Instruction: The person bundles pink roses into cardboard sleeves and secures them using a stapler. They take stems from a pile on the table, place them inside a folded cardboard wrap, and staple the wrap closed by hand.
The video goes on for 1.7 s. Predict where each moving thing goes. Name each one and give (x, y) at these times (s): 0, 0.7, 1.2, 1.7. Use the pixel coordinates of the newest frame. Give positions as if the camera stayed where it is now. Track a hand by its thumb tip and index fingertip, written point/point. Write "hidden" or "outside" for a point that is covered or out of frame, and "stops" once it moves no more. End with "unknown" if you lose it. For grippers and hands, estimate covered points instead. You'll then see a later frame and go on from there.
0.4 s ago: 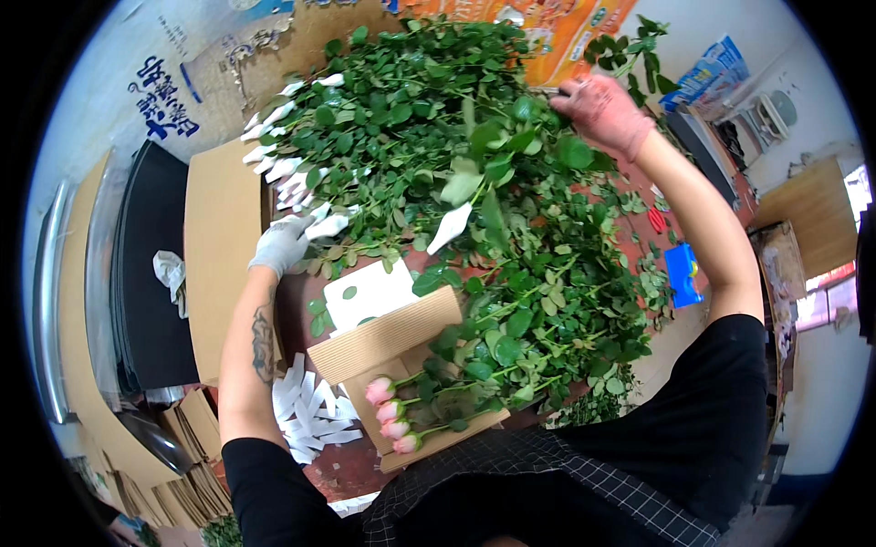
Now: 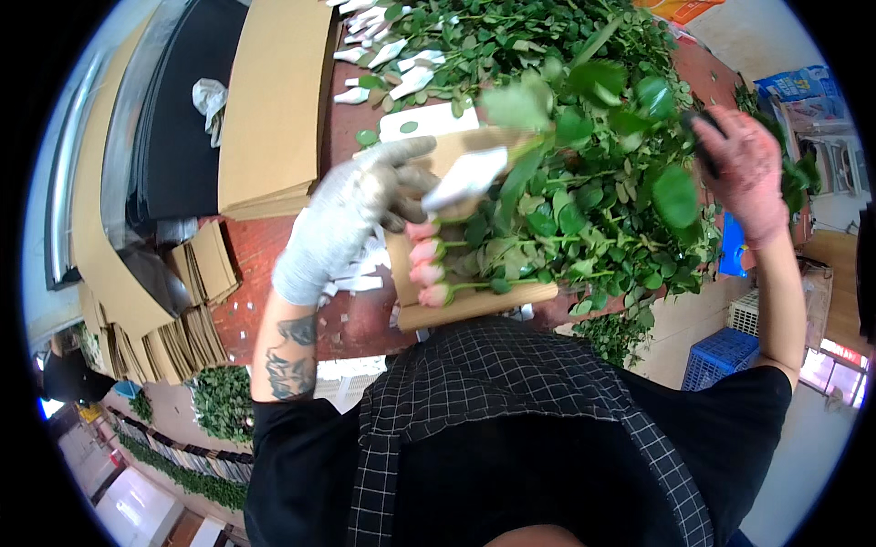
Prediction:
pink rose with leafy stem: (589, 126) (505, 173) (511, 168) (481, 176)
white mesh bud cover: (467, 178) (407, 199) (314, 210) (241, 287)
left hand: (408, 173)/(418, 146) (382, 214)/(382, 199) (304, 233)/(300, 208) (473, 298)/(444, 240)
right hand: (704, 145)/(692, 115) (482, 218)/(475, 204) (502, 205)/(475, 180) (484, 211)/(452, 197)

